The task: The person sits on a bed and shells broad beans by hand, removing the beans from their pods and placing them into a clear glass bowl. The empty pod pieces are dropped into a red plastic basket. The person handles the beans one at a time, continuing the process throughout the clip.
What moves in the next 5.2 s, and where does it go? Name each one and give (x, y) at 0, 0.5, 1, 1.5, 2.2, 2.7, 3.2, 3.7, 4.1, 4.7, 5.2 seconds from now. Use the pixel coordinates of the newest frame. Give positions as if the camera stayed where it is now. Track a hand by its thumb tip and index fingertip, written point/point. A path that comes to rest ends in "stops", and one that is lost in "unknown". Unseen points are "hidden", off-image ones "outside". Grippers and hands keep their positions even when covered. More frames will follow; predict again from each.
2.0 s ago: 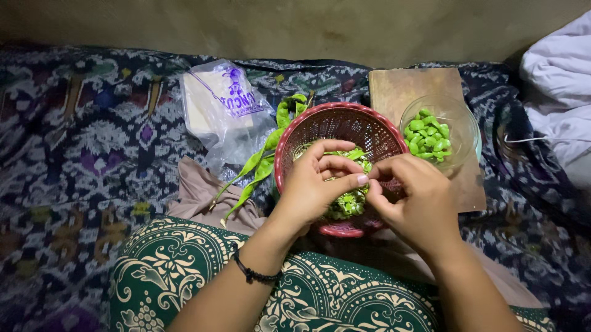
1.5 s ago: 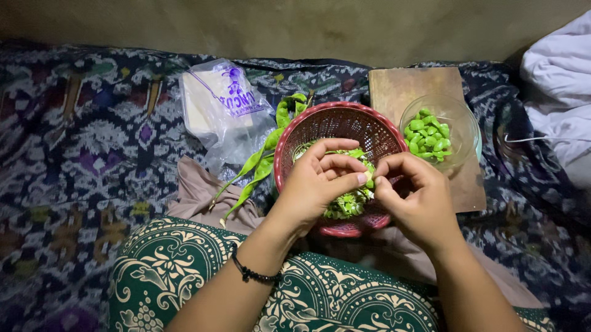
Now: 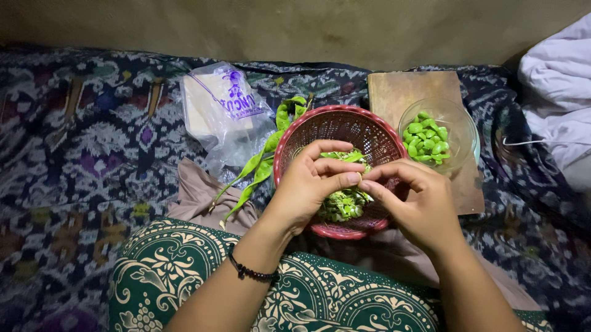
small green bean: (361, 179) (361, 180) (366, 184) (363, 181) (371, 185) (369, 186) (367, 182) (363, 179) (359, 177) (359, 176) (369, 184)
left hand: (355, 176)/(351, 147) (354, 178)/(350, 150) (359, 184)/(354, 155) (355, 179)/(350, 151) (363, 187)/(361, 151) (361, 185)/(359, 144) (358, 183)/(355, 142) (350, 177)/(351, 143) (352, 177)/(334, 123) (353, 177)/(332, 124) (363, 189)/(349, 129)
right hand: (368, 188)/(371, 178) (371, 187)/(370, 178) (370, 188)/(374, 176) (372, 186)/(375, 175) (375, 190)/(380, 186) (382, 184)/(384, 179) (395, 178)/(397, 183) (385, 177)/(385, 176) (364, 182)/(371, 169) (369, 184)/(371, 172) (369, 187)/(379, 182)

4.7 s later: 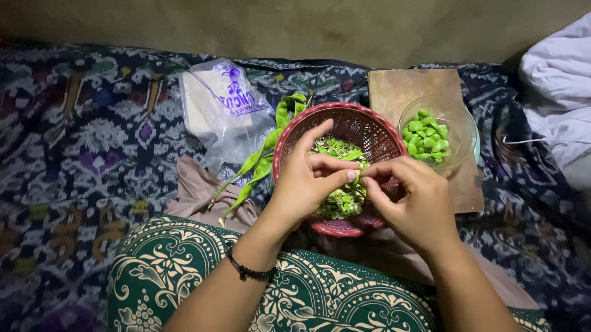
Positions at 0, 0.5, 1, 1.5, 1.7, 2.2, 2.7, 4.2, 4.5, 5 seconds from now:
small green bean: (358, 174) (369, 183) (365, 178) (362, 175) (362, 172) (362, 173) (360, 172) (356, 179) (360, 173) (357, 177)
left hand: (352, 175)/(332, 122) (362, 187)/(349, 127) (354, 178)/(345, 127) (351, 174)/(343, 127) (350, 170)/(339, 129) (353, 171)/(340, 129) (349, 169)/(336, 130) (347, 175)/(339, 130) stops
right hand: (369, 182)/(371, 171) (369, 186)/(379, 181) (384, 180)/(386, 179) (372, 180)/(376, 174) (373, 175)/(373, 171) (372, 175)/(373, 171) (371, 177)/(373, 167) (390, 162)/(389, 174) (376, 174)/(376, 158) (365, 183)/(368, 174)

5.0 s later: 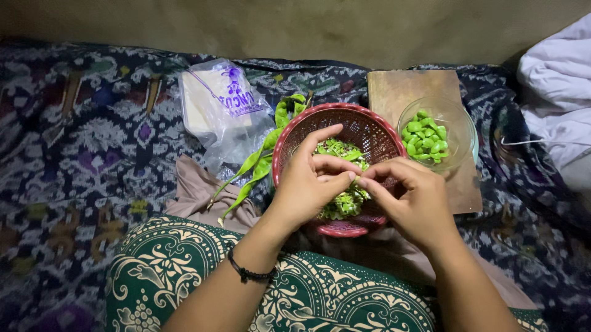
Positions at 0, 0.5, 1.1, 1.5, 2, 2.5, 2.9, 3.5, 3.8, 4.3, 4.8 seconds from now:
small green bean: (356, 177) (364, 177) (366, 182) (369, 184) (370, 179) (363, 174) (364, 174) (362, 179) (365, 182) (365, 178) (367, 173)
left hand: (351, 175)/(339, 128) (358, 180)/(346, 136) (360, 184)/(350, 138) (360, 183)/(355, 138) (360, 183)/(354, 139) (352, 172)/(348, 137) (355, 177)/(347, 139) (358, 185)/(349, 142) (360, 187)/(356, 144) (355, 178)/(355, 143) (356, 179)/(353, 141)
right hand: (365, 183)/(368, 174) (369, 179)/(374, 171) (368, 183)/(374, 171) (377, 183)/(380, 178) (378, 179)/(378, 176) (382, 179)/(384, 179) (371, 178)/(376, 168) (368, 179)/(376, 173) (372, 178)/(378, 173) (381, 173)/(382, 170) (380, 173)/(382, 167)

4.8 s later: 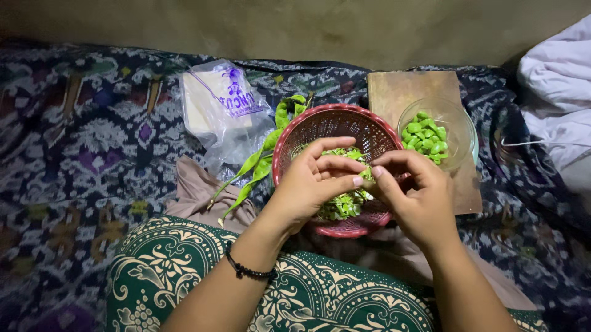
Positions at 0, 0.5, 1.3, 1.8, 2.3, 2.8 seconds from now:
left hand: (355, 180)/(352, 142) (355, 183)/(350, 141) (354, 178)/(346, 142) (362, 193)/(351, 144) (353, 179)/(345, 141) (346, 165)/(345, 143)
right hand: (379, 173)/(381, 167) (375, 171)/(374, 168) (367, 180)/(371, 168) (371, 175)/(371, 170) (376, 172)/(375, 172) (377, 175)/(376, 161)

